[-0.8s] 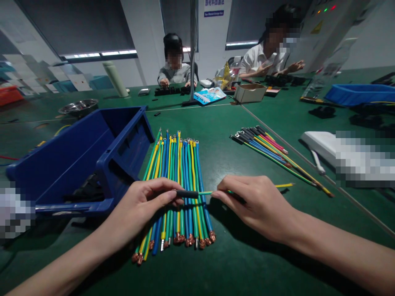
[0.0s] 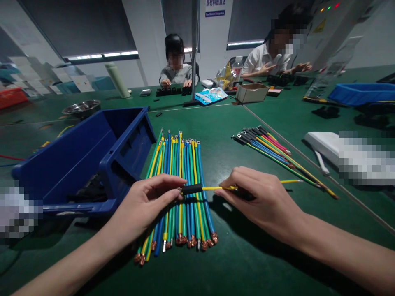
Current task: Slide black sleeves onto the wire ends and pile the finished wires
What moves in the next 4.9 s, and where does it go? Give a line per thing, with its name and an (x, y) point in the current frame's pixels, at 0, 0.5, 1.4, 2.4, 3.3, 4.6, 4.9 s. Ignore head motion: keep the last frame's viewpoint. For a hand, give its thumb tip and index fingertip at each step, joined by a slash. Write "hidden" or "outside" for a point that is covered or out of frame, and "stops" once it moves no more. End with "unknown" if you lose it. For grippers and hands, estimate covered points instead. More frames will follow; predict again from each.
yellow-green wire with black sleeve: (238, 187) (239, 189) (237, 192) (237, 182) (237, 191) (271, 157) (283, 168)
left hand: (184, 190)/(187, 185) (185, 196)/(186, 189) (186, 198)/(186, 186) (183, 188)/(182, 195) (184, 190)/(183, 198) (191, 217)/(196, 186) (199, 241)/(191, 186)
right hand: (221, 192)/(227, 197) (221, 191)/(226, 197) (221, 193)/(224, 199) (226, 185)/(224, 189) (224, 195)/(204, 190) (253, 153)/(255, 149) (212, 253)/(195, 184)

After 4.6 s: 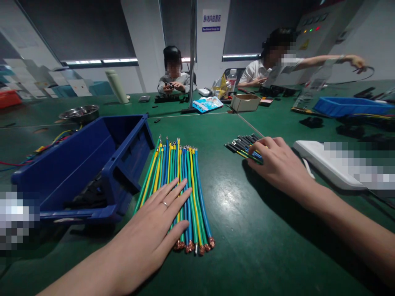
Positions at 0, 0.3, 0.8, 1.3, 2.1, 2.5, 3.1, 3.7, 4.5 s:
yellow-green wire with black sleeve: (262, 164) (272, 174) stops
left hand: (188, 221)/(193, 191) (196, 245)/(189, 191) (199, 257)/(192, 190) (199, 256)/(192, 190) (198, 251)/(192, 192) (197, 252)/(196, 194) (197, 251)/(196, 193) (195, 252)/(199, 200) (196, 255)/(205, 209)
right hand: (247, 159)/(248, 155) (209, 256)/(193, 189) (204, 262)/(188, 195) (204, 272)/(188, 194) (206, 259)/(189, 196) (207, 252)/(191, 195) (207, 261)/(194, 196) (209, 239)/(194, 198) (218, 266)/(196, 198)

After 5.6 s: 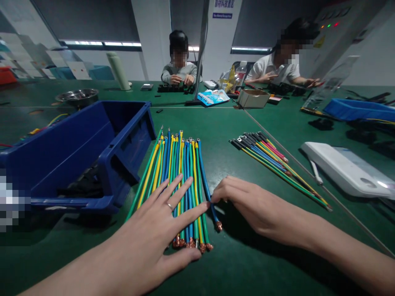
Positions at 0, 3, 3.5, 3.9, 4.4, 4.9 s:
blue wire with ring terminal: (206, 186) (248, 173) (248, 182) (250, 192) (255, 203) (250, 212)
right hand: (227, 204)/(214, 212) (243, 175)/(239, 171) (241, 179)/(238, 176) (230, 187)/(227, 190) (230, 202)/(234, 210) (225, 215)/(229, 222)

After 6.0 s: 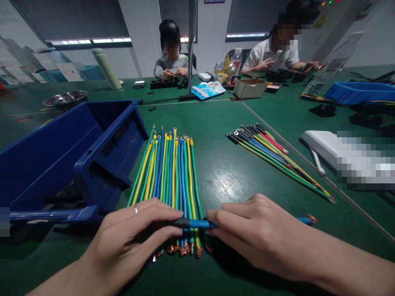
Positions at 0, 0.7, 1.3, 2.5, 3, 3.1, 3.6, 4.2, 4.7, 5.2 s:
blue wire with ring terminal: (242, 223) (242, 221) (241, 217) (238, 214) (228, 192) (225, 189) (226, 190) (257, 154) (259, 168) (269, 167)
black sleeve: (178, 224) (186, 219) (197, 215) (188, 226) (177, 205) (177, 204) (176, 202) (219, 127) (220, 143) (231, 143)
left hand: (176, 228)/(184, 218) (166, 223)/(176, 215) (175, 221)/(186, 212) unknown
right hand: (214, 229)/(217, 233) (217, 227)/(221, 232) (213, 227)/(214, 226) (212, 229)/(225, 226) (235, 193)/(212, 184) (235, 190)/(214, 186) (223, 196)/(221, 190) (249, 155)/(236, 142) (250, 164)/(239, 165) (259, 161)/(252, 162)

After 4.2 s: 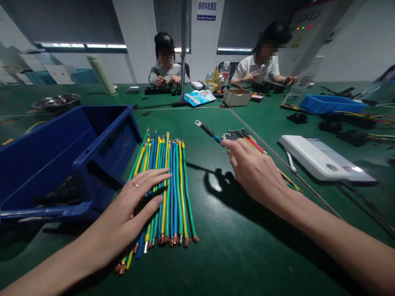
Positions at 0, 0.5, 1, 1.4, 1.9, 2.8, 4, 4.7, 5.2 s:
blue wire with ring terminal: (238, 154) (241, 167) (250, 166) (252, 168) (256, 168) stops
black sleeve: (207, 131) (209, 145) (219, 145) stops
bunch of colored wires: (160, 192) (160, 192) (160, 192) (160, 192) (163, 192) (171, 189) (177, 194) (175, 194) (173, 195)
left hand: (161, 196)/(170, 177) (168, 209)/(176, 180) (160, 206)/(169, 181) (163, 211)/(165, 180) (165, 207)/(167, 179) (165, 205)/(175, 179) (175, 212)/(176, 174) (163, 193)/(165, 170) (163, 194)/(165, 170)
right hand: (231, 155)/(221, 144) (234, 164)/(225, 165) (242, 161)/(236, 162) (243, 160)/(232, 161) (202, 274)/(179, 185) (192, 262)/(177, 193) (187, 273)/(180, 188) (165, 259)/(166, 201) (172, 250)/(166, 200)

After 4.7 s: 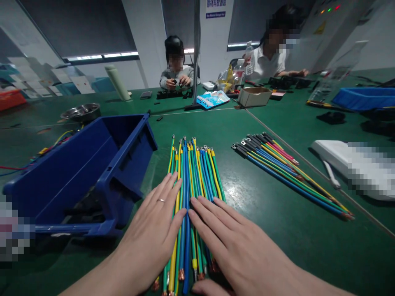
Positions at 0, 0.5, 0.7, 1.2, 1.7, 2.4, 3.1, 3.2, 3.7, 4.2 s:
yellow-green wire with pin terminals: (192, 206) (192, 206) (188, 209) (205, 202) (239, 163) (233, 189) (236, 198) (235, 193) (236, 196) (231, 201)
left hand: (182, 209)/(183, 182) (182, 210)/(182, 182) (183, 210)/(184, 182) (191, 222)/(188, 187) (199, 223)/(195, 185) (197, 244)/(210, 207) outside/(220, 227) outside/(222, 228) outside/(222, 229) (203, 275)/(222, 226)
right hand: (191, 291)/(186, 218) (197, 280)/(187, 218) (197, 282)/(187, 218) (218, 233)/(199, 236) (226, 207)/(221, 192) outside/(203, 198) (224, 235)/(210, 181) (228, 204)/(218, 171) (229, 195)/(221, 181) (230, 196)/(220, 184)

